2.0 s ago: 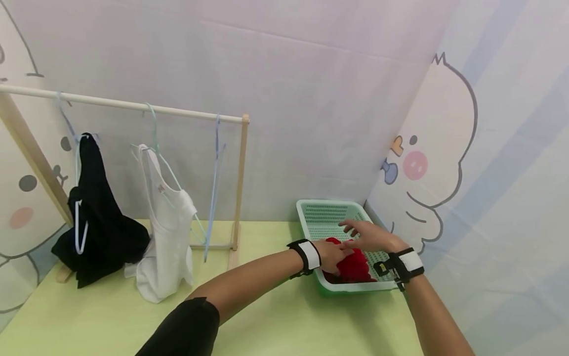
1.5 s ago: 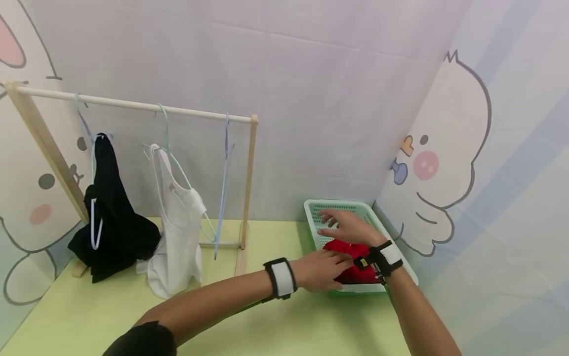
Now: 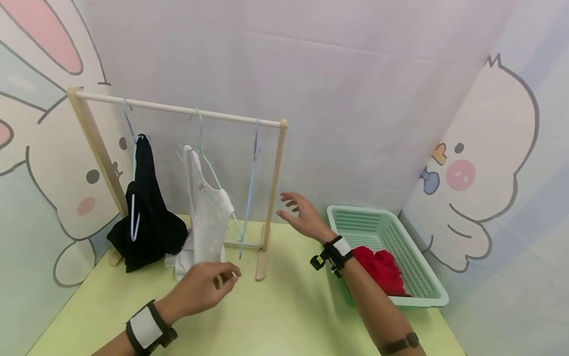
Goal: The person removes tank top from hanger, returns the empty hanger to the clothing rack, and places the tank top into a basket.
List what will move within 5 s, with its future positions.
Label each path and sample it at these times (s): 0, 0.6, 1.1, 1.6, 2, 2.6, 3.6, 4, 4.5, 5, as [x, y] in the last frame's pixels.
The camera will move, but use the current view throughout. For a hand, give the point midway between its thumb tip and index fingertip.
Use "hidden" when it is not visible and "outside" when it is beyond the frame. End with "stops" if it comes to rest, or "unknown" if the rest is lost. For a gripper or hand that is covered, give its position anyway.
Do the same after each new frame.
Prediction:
mint green hanger: [210, 180] [210, 180] [210, 180] [210, 180] [209, 180] [202, 178] [182, 179] [178, 179] [170, 177] [155, 190]
left hand: [242, 277] [214, 235] [212, 181] [211, 164] [220, 163] [218, 160] [201, 156] [196, 152] [192, 146] [178, 156]
right hand: [283, 203] [278, 191] [273, 191] stops

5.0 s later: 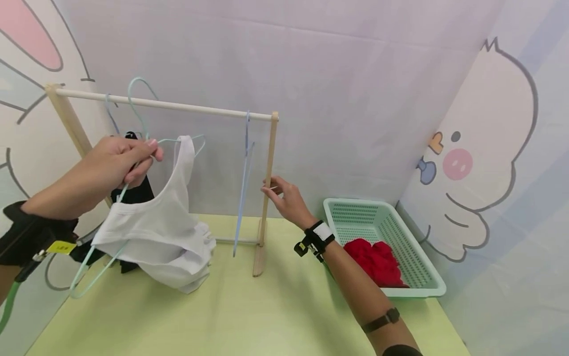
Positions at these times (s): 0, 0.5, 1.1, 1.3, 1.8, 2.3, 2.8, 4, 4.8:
mint green hanger: [142, 190] [136, 219] [145, 246] [148, 254] [152, 262] [155, 266] [159, 269] [161, 272] [160, 275]
left hand: [164, 153] [157, 183] [160, 215] [161, 221] [166, 230] [170, 235] [173, 240] [176, 244] [175, 247]
right hand: [266, 187] [266, 187] [266, 186] [266, 186] [276, 193] [220, 229] [196, 217] [194, 220] [201, 220]

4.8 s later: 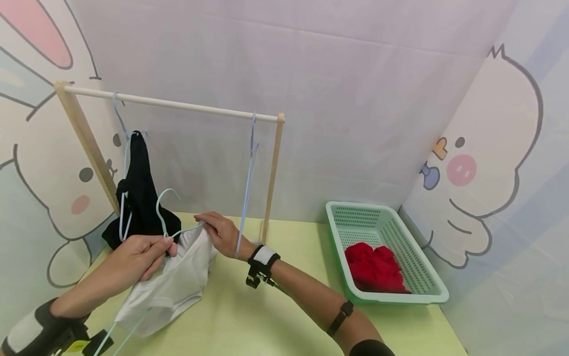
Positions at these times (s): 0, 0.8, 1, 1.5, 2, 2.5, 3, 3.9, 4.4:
mint green hanger: [163, 275] [163, 276] [162, 276] [161, 277] [158, 278] [158, 277] [159, 272] [169, 259] [173, 250]
right hand: [204, 220] [212, 220] [213, 220] [215, 221] [215, 223] [218, 226] [218, 230] [219, 238] [216, 244]

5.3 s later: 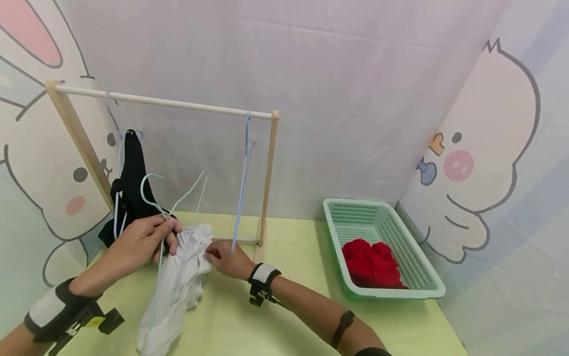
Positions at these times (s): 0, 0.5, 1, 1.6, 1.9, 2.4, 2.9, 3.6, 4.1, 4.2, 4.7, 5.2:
mint green hanger: [172, 239] [171, 236] [168, 231] [166, 221] [166, 212] [170, 197] [178, 176] [188, 163] [192, 169] [192, 171] [191, 175] [186, 175]
left hand: [183, 227] [181, 221] [181, 210] [181, 199] [181, 190] [187, 172] [195, 154] [204, 142] [208, 151] [209, 152] [205, 158] [184, 161]
right hand: [209, 257] [208, 266] [209, 274] [184, 288] [185, 297] [188, 303] [193, 307] [191, 304] [194, 306] [195, 308] [202, 313] [204, 314]

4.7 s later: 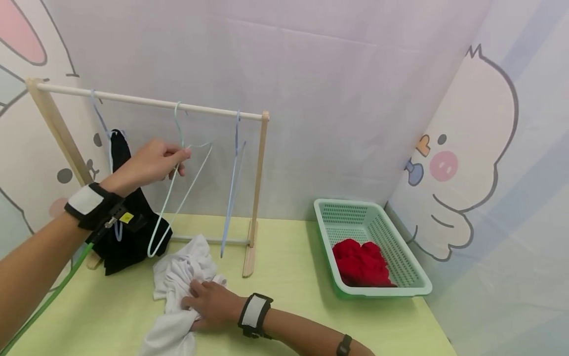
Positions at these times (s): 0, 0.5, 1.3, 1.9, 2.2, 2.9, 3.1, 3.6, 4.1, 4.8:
left hand: [195, 158] [174, 161] [196, 298] [209, 304] [212, 300] [222, 300] [224, 298] [233, 290] [256, 265] [310, 227]
right hand: [192, 316] [194, 317] [202, 322] [207, 324] [212, 326] [225, 302] [228, 299] [238, 288] [263, 266] [316, 231]

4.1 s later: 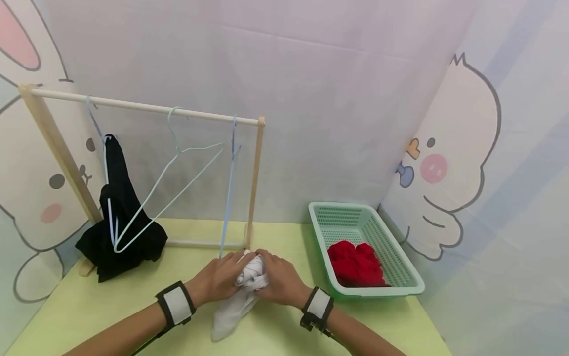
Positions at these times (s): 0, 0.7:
left hand: [253, 267] [306, 228]
right hand: [260, 269] [312, 233]

